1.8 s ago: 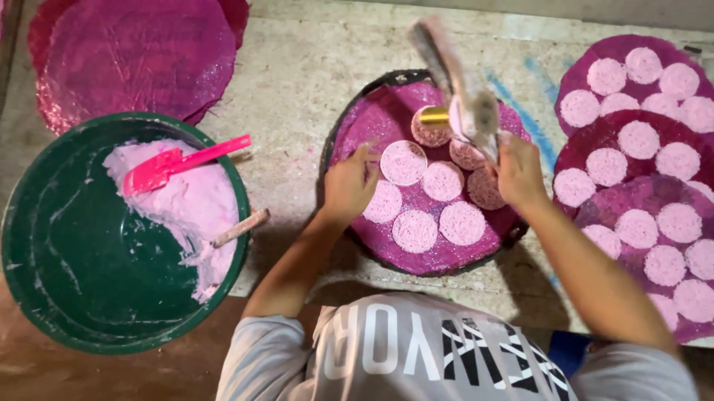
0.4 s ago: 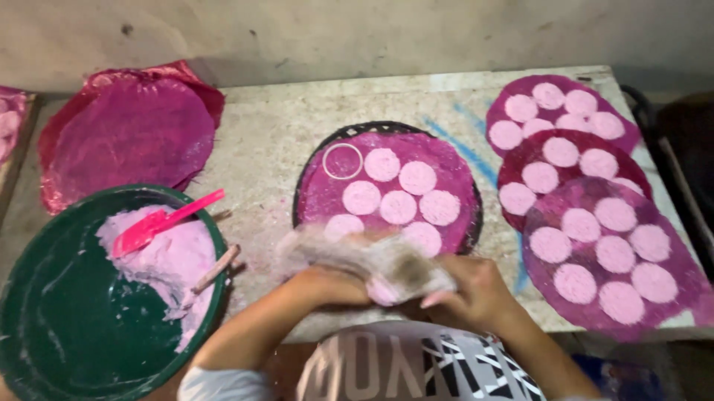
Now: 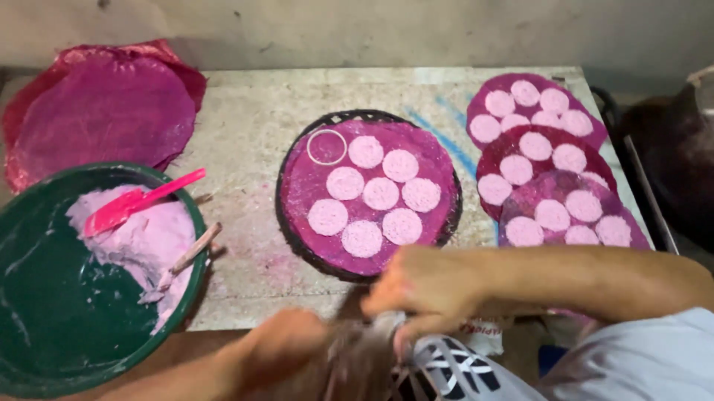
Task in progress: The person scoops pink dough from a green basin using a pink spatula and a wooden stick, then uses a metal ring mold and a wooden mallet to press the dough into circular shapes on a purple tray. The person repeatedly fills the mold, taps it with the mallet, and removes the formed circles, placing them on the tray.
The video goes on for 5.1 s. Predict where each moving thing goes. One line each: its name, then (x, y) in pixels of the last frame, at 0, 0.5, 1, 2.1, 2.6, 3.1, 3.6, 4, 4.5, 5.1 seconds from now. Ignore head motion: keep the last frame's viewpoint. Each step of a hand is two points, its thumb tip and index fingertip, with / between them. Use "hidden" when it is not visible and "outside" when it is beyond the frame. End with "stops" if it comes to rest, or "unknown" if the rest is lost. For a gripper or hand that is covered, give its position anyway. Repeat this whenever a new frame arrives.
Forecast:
wooden dough press with brass nozzle: (363, 356) (134, 391) (32, 355) (59, 347) outside outside outside outside outside outside
flat wooden stick: (184, 260) (184, 260) (167, 286) (162, 250) (118, 289) (94, 292) (157, 284) (104, 276) (132, 258) (131, 296)
left hand: (336, 353)/(336, 352) outside/(223, 377) (73, 366)/(79, 346) (80, 344)/(83, 331) outside (36, 327)/outside (2, 325)/outside (25, 315)/(12, 314) (20, 316)/outside (26, 302)/outside
right hand: (397, 360)/(395, 313) (284, 365)/(296, 331) (168, 273)/(132, 247) (142, 243)/(151, 239) (99, 293)/(88, 285) (84, 295)/(79, 284) (153, 292)/(169, 307) (115, 302)/(111, 307) (134, 279)/(107, 267) (123, 318)/(97, 306)

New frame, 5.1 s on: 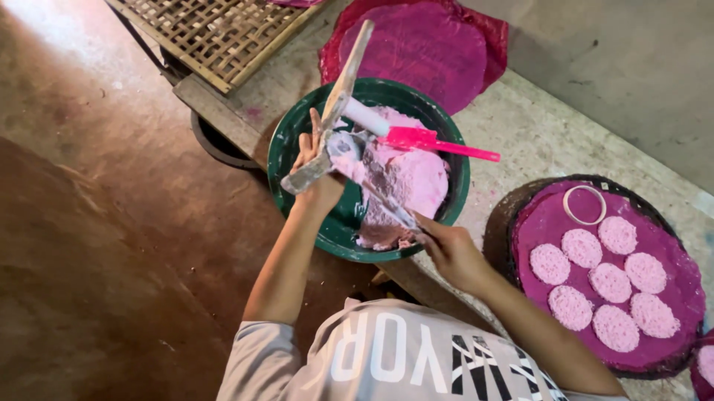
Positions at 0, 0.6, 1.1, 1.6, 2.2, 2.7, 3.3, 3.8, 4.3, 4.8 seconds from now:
wooden dough press with brass nozzle: (337, 136) (346, 143) (357, 167) (273, 132) (513, 270) (558, 308) (698, 369) (700, 363) (698, 372) (579, 285)
ring mold: (585, 205) (585, 205) (585, 205) (585, 205) (585, 205) (585, 205) (585, 205) (585, 205) (537, 263) (523, 264)
flat wooden stick: (390, 204) (413, 186) (427, 198) (423, 194) stops
round black tray with purple liner: (607, 276) (607, 276) (607, 276) (607, 276) (607, 276) (607, 276) (584, 271) stops
left hand: (351, 156)/(327, 114) (354, 155)/(344, 124) (354, 170)/(337, 124) (297, 161)/(294, 144) (447, 286)/(477, 269) (532, 346)/(560, 330) (507, 215)/(504, 198) (500, 274)/(493, 249) (526, 288)/(543, 229) (543, 175)/(606, 197)
right hand: (420, 234)/(411, 209) (440, 220)/(433, 199) (461, 206)/(446, 190) (478, 222)/(455, 190) (592, 296)/(573, 237) (619, 356)/(593, 298) outside/(633, 374) outside/(635, 367) outside/(631, 374) (603, 320)/(558, 339)

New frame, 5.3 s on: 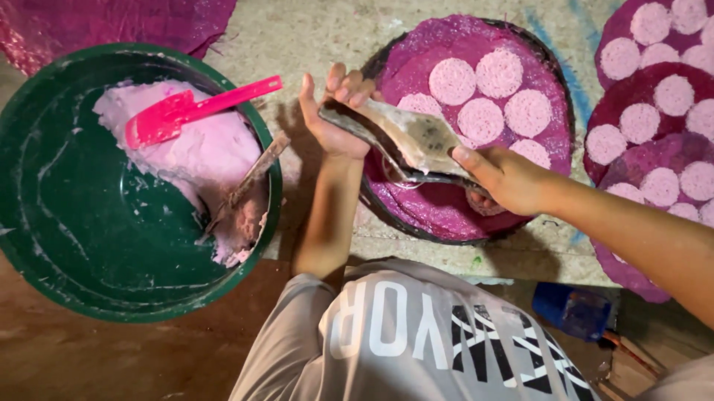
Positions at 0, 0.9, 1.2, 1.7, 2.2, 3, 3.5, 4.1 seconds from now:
wooden dough press with brass nozzle: (415, 145) (422, 146) (421, 135) (451, 125) (616, 185) (473, 243) outside (108, 342)
ring mold: (402, 170) (402, 170) (402, 170) (402, 170) (433, 189) (436, 203) stops
left hand: (306, 78)/(331, 91) (334, 81)/(352, 97) (329, 70)/(349, 85) (407, 130)/(387, 95) (440, 222)/(428, 153) (477, 270)/(484, 231) (356, 396)/(370, 379) (80, 391)/(111, 358)
right hand: (459, 151)/(476, 195) (465, 154)/(479, 188) (467, 146)/(464, 161) (507, 174)/(492, 179) (620, 243)/(564, 228) (520, 288)/(520, 259) outside (127, 293)/(97, 290)

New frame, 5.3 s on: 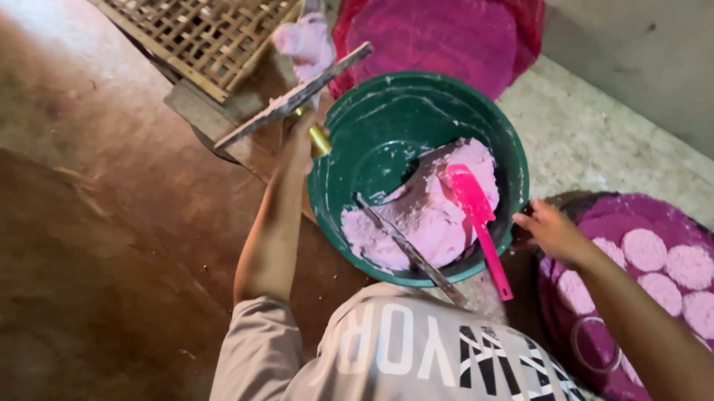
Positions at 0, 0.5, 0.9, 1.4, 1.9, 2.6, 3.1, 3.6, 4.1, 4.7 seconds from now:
wooden dough press with brass nozzle: (299, 89) (301, 156) (328, 181) (330, 184) (336, 181) (335, 173) (337, 169) (349, 177) (345, 184) (326, 161)
flat wooden stick: (411, 251) (411, 251) (411, 251) (411, 251) (411, 251) (452, 195) (426, 265) (457, 259) (445, 241) (460, 224)
pink spatula: (480, 225) (510, 185) (439, 227) (506, 178) (497, 169) (522, 176) stops
left hand: (315, 112)/(317, 114) (323, 185)/(323, 171) (347, 211)/(344, 207) (348, 210)/(344, 203) (350, 205)/(344, 189) (353, 199)/(349, 193) (356, 197)/(352, 190) (350, 183)/(341, 147) (362, 208)/(365, 194) (344, 171)/(348, 157)
right hand: (518, 215)/(510, 211) (544, 226)/(537, 199) (469, 264)/(447, 229) (536, 213)/(530, 196) (486, 181)/(490, 179) (494, 226)/(479, 203) (448, 294)/(426, 263) (499, 284)/(480, 260) (491, 279)/(467, 247) (495, 266)/(478, 230)

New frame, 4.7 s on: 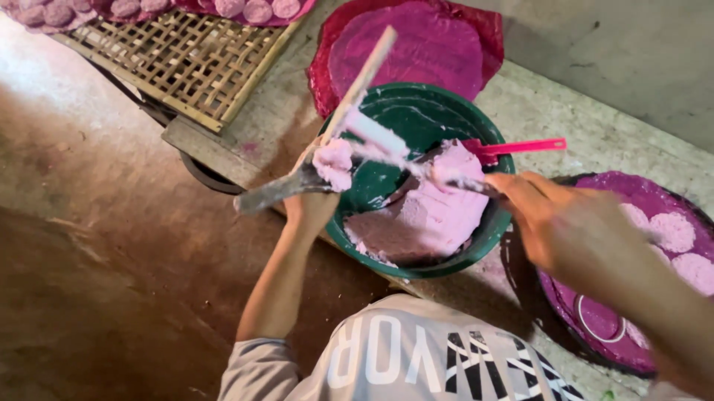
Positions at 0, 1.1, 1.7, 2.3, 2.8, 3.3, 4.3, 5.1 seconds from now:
wooden dough press with brass nozzle: (331, 156) (386, 165) (387, 183) (386, 177) (349, 138) (350, 131) (339, 130) (669, 327)
flat wooden stick: (463, 183) (451, 183) (476, 214) (470, 216) (396, 192) (390, 193) (393, 144) (390, 193)
left hand: (349, 162)/(350, 149) (387, 176)/(375, 129) (405, 204)/(399, 158) (390, 189)/(393, 144) (370, 150)/(352, 122) (361, 148)/(331, 104) (356, 168)/(351, 148) (588, 347)/(592, 318)
right hand: (501, 213)/(481, 185) (441, 192)/(421, 180) (438, 215)/(437, 203) (430, 213)/(428, 194) (428, 224)/(416, 188) (418, 224)/(410, 196) (422, 173)/(417, 149) outside

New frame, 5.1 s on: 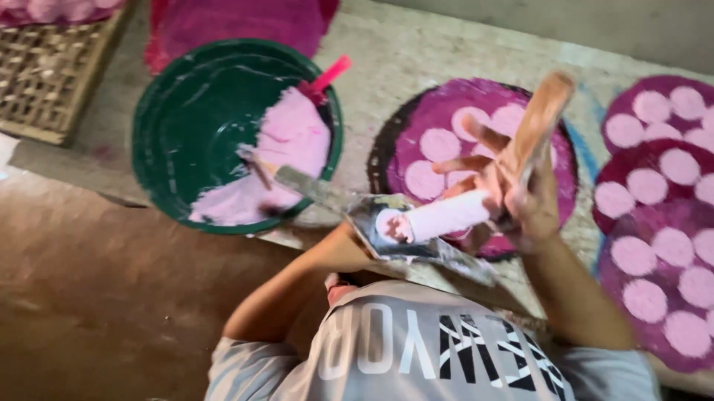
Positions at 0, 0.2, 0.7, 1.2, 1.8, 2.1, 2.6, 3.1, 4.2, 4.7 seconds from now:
wooden dough press with brass nozzle: (435, 217) (461, 247) (495, 199) (496, 184) (472, 179) (458, 167) (469, 178) (460, 170) (603, 207) (400, 42)
ring mold: (446, 217) (446, 217) (446, 217) (446, 217) (446, 217) (446, 217) (446, 217) (446, 217) (454, 200) (365, 228)
left hand: (403, 259)/(407, 231) (443, 270)/(451, 233) (500, 242)/(511, 203) (411, 122)/(437, 117) (394, 132)/(404, 134) (390, 116)/(399, 122) (399, 125)/(411, 128) (395, 108)/(413, 114) (457, 228)/(443, 171) (368, 245)/(356, 198)
right hand: (515, 188)/(492, 111) (519, 277)/(538, 243) (573, 241)/(531, 202) (543, 194)/(531, 238) (503, 185)/(517, 232) (494, 179)/(505, 212) (503, 183)/(519, 229) (499, 188)/(497, 217) (623, 261)/(562, 234) (406, 82)/(424, 86)

